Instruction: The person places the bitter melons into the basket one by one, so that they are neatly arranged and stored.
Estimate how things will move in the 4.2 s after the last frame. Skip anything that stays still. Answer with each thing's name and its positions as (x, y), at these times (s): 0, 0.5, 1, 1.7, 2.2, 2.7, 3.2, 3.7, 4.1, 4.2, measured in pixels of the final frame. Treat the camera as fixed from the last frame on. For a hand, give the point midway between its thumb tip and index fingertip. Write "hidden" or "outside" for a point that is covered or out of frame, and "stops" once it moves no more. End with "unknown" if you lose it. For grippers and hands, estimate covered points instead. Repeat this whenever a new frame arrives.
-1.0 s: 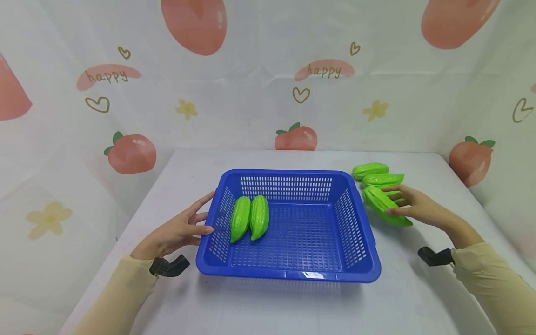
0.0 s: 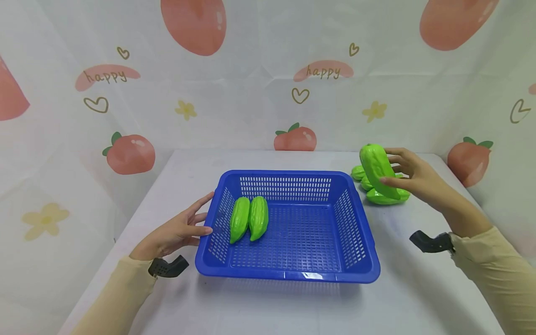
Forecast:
green bitter melon: (379, 170) (351, 169) (318, 169) (288, 194) (281, 212) (278, 219) stops
right hand: (381, 166) (352, 156) (317, 155) (285, 180) (276, 201) (274, 208) stops

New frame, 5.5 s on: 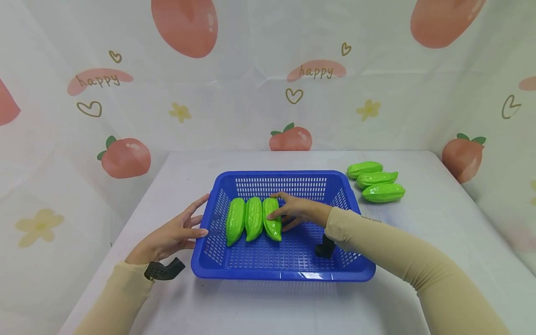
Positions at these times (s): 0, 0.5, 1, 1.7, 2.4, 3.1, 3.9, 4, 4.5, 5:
right hand: (266, 208) (266, 207) (266, 209) (269, 206) (277, 189) (318, 147) (378, 143) (384, 146) (402, 164) unknown

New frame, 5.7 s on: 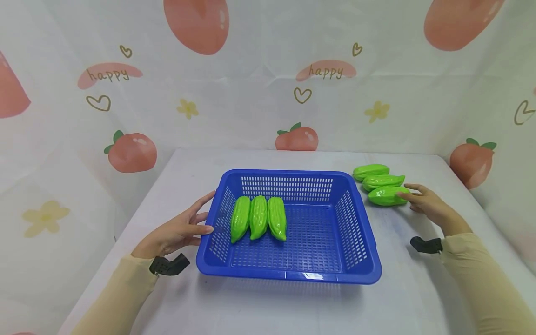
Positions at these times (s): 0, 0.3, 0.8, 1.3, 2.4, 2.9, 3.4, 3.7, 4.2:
green bitter melon: (389, 195) (389, 195) (390, 197) (389, 198) (386, 182) (385, 160) (357, 158) (339, 162) (311, 177)
right hand: (403, 191) (402, 192) (402, 195) (402, 196) (401, 172) (401, 146) (371, 139) (346, 141) (312, 157)

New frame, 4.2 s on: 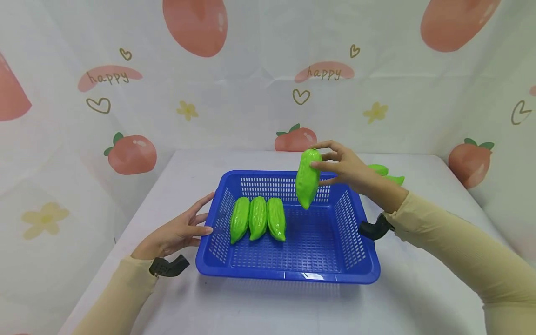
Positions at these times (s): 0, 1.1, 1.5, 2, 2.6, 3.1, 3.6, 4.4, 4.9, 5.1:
green bitter melon: (308, 178) (297, 212) (295, 217) stops
right hand: (310, 158) (291, 196) (289, 200) (289, 203) stops

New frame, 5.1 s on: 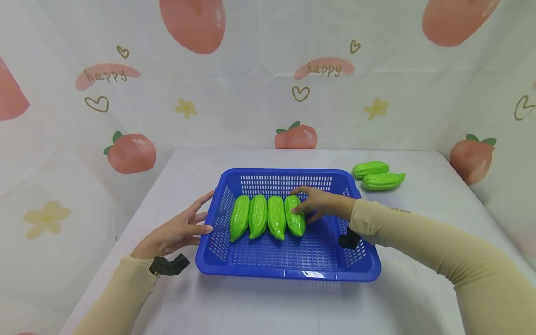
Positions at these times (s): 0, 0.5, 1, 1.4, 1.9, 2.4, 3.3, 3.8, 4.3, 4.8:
right hand: (289, 204) (289, 203) (290, 193) (303, 162) (350, 126) (392, 132) (397, 162) (393, 172) (392, 177) (387, 185)

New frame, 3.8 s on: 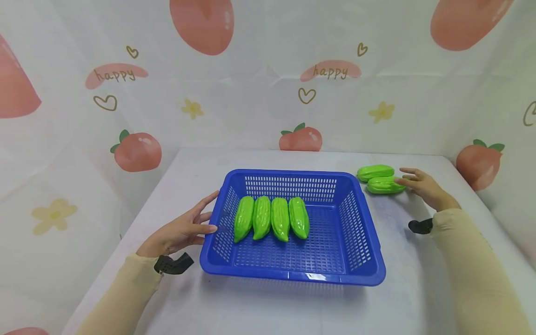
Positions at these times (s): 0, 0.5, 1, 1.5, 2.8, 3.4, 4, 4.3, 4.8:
green bitter melon: (388, 185) (388, 188) (386, 190) (383, 190) (386, 175) (382, 160) (352, 172) (338, 183) (324, 190)
right hand: (398, 175) (398, 181) (393, 188) (385, 188) (386, 172) (384, 148) (355, 160) (339, 168) (323, 177)

